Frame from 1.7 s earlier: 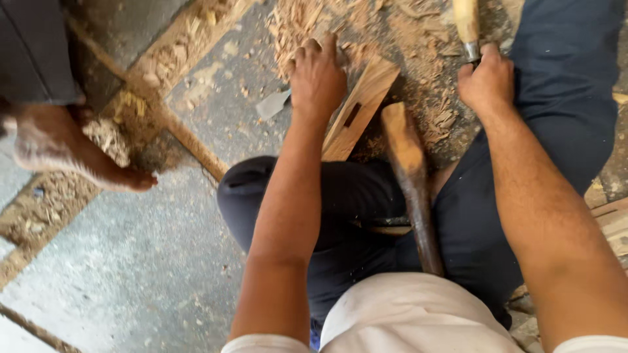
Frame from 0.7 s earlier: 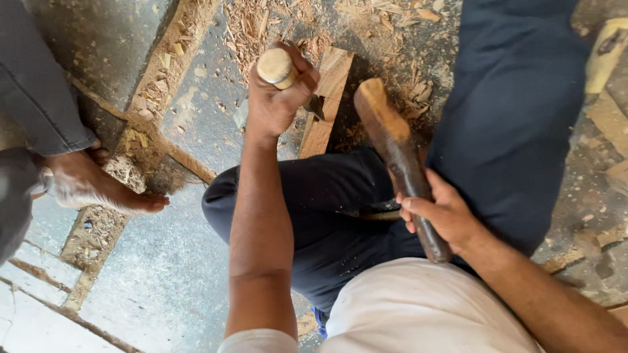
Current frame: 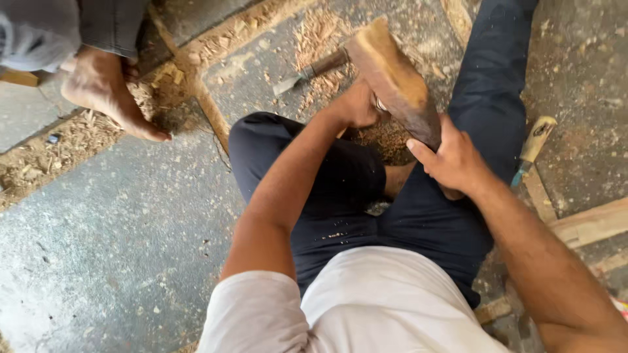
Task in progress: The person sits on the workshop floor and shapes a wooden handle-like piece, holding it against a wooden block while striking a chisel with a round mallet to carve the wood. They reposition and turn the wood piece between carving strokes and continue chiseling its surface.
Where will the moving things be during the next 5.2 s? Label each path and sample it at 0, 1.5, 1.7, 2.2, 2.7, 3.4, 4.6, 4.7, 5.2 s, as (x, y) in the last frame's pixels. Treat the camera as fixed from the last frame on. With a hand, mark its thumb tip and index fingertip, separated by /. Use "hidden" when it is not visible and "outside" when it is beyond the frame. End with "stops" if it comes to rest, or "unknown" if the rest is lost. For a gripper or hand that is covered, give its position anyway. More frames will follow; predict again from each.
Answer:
chisel with pale wooden handle: (379, 103) (369, 38) (373, 42) (391, 78) (378, 75) (369, 93) (308, 102) (303, 109) (318, 108)
wooden club mallet: (404, 98) (532, 155) (534, 150) (582, 204) (493, 65) (442, 128) (398, 155) stops
left hand: (390, 115)/(398, 93) (409, 46)/(396, 19) (402, 55)/(404, 34) (407, 93)/(422, 71) (396, 90)/(405, 72) (390, 104)/(392, 82) (306, 119)/(299, 94) (304, 121)/(299, 100) (320, 86)/(315, 68)
right hand: (429, 142)/(439, 130) (516, 190)/(517, 191) (516, 190)/(519, 190) (564, 196)/(568, 154) (468, 146)/(478, 132) (435, 175)/(437, 170) (384, 177)/(378, 179) (384, 177)/(378, 179) (383, 189)/(382, 188)

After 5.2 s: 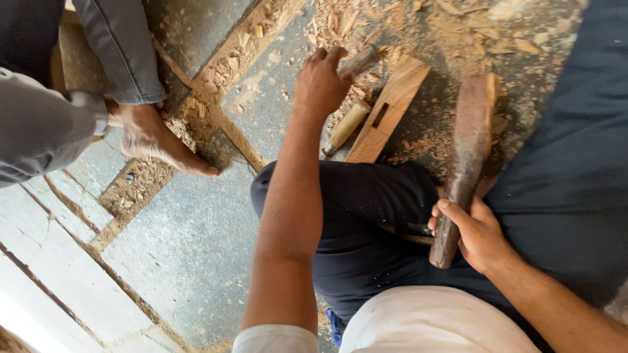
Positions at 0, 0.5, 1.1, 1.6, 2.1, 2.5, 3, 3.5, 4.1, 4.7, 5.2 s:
chisel with pale wooden handle: (343, 130) (343, 130) (343, 130) (343, 130) (343, 130) (343, 130) (343, 130) (343, 130) (343, 130) (346, 106) (340, 69)
wooden club mallet: (466, 165) (492, 163) (465, 155) (441, 135) (446, 139) (449, 137) (474, 120) (478, 117) (474, 118) (445, 148) (455, 153)
long wooden piece with slots: (386, 114) (386, 114) (386, 114) (388, 83) (390, 90) (370, 76) (395, 83) (395, 83) (391, 89) (387, 123) (387, 123)
left hand: (353, 78)/(345, 54) (366, 81)/(373, 59) (377, 77)/(369, 53) (378, 112)/(364, 76) (376, 119)/(359, 85) (363, 107)/(345, 81) (428, 177)/(414, 144) (330, 237)/(302, 215) (318, 224)/(297, 203) (341, 99)/(337, 93) (344, 63)/(345, 44)
right hand: (445, 204)/(444, 198) (455, 215)/(459, 202) (437, 192)/(440, 188) (416, 165)/(416, 162) (429, 161)/(421, 157) (430, 164)/(423, 160) (457, 153)/(451, 151) (465, 123)/(464, 112) (453, 156)/(453, 152) (407, 210)/(406, 201) (417, 223)/(418, 201)

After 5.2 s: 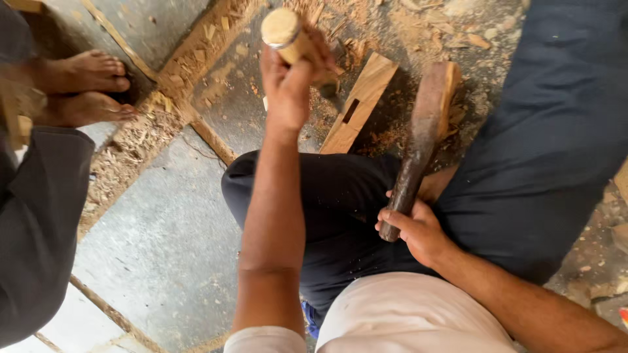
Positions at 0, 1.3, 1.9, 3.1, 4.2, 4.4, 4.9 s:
chisel with pale wooden handle: (306, 61) (406, 59) (422, 35) (408, 38) (344, 97) (351, 65) (370, 48)
wooden club mallet: (422, 145) (428, 76) hidden (443, 60) (600, 119) (623, 123) outside
left hand: (311, 56)/(311, 37) (411, 80)/(412, 63) (425, 54)/(428, 43) (414, 66)/(418, 47) (371, 103)/(353, 91) (380, 64)/(362, 56) (393, 49)/(390, 42)
right hand: (388, 214)/(389, 193) (487, 144)/(507, 104) outside (461, 136)/(471, 114) (549, 179)/(555, 170) (569, 189)/(574, 174) (620, 203)/(627, 206)

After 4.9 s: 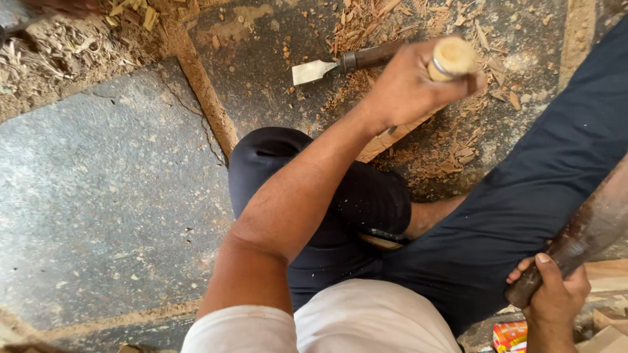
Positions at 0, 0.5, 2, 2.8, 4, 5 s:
chisel with pale wooden handle: (440, 69) (457, 76) (394, 160) (467, 92) (359, 97) (380, 116)
wooden club mallet: (587, 227) hidden (496, 159) (517, 106) (529, 201) (539, 226)
left hand: (477, 85)/(467, 73) (479, 96)/(478, 84) (411, 174)/(418, 158) (469, 113)/(468, 97) (385, 115)/(371, 78) (420, 129)/(401, 125)
right hand: (541, 256)/(544, 259) outside (478, 205)/(480, 200) (515, 189)/(525, 168) (474, 243)/(480, 238) (489, 264)/(495, 266)

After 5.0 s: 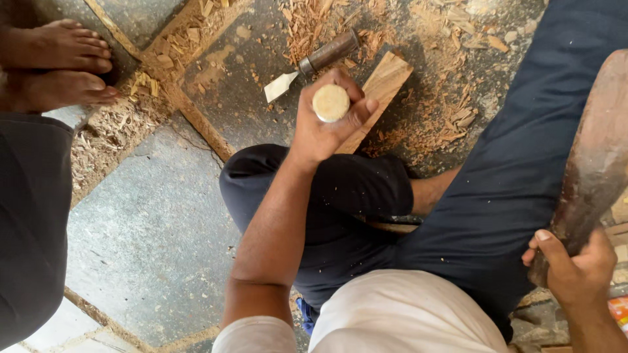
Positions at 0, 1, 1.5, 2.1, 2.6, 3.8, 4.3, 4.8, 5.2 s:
chisel with pale wooden handle: (331, 106) (346, 89) (357, 102) (339, 141) (336, 119) (329, 165) (448, 156) (419, 115) (373, 155)
wooden club mallet: (589, 172) (334, 211) (438, 186) (431, 159) (411, 159) (408, 164) stops
left hand: (375, 105)/(355, 108) (374, 94)/(378, 72) (386, 107)/(381, 69) (339, 164)/(336, 157) (333, 140)/(333, 108) (332, 153)/(324, 123) (318, 40)/(332, 16) (331, 20)/(334, 8) (334, 22)/(333, 3)
right hand: (541, 230)/(552, 231) outside/(565, 302) (436, 251)/(437, 220) (414, 194)/(408, 180) (389, 190)/(386, 182) (366, 226)/(382, 188) (450, 176)/(473, 148) (429, 124)/(431, 101) (360, 154)/(366, 137)

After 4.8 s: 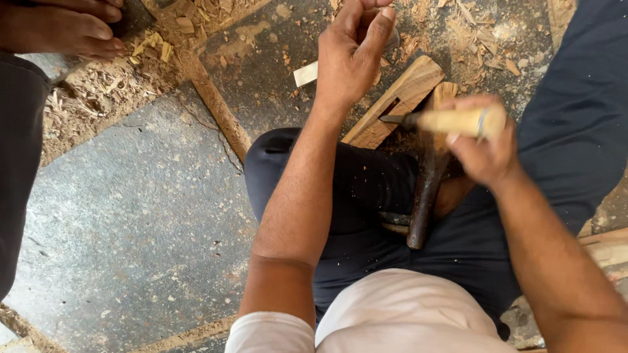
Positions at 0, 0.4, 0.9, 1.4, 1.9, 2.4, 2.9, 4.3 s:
chisel with pale wooden handle: (444, 121) (398, 152) (364, 164) (390, 195) (474, 93) (449, 91) (446, 107) (425, 133)
left hand: (385, 16)/(386, 7) (390, 18)/(388, 2) (383, 26)/(382, 11) (386, 30)/(389, 16) (395, 41)/(393, 26) (395, 50)/(393, 34) (391, 49)/(388, 34) (400, 58)/(398, 39)
right hand: (452, 130)/(457, 109) (385, 151)/(395, 134) (357, 173)/(353, 163) (371, 228)/(369, 217) (501, 71)/(497, 79) (453, 75)/(454, 80) (408, 115)/(419, 114) (394, 147)/(401, 137)

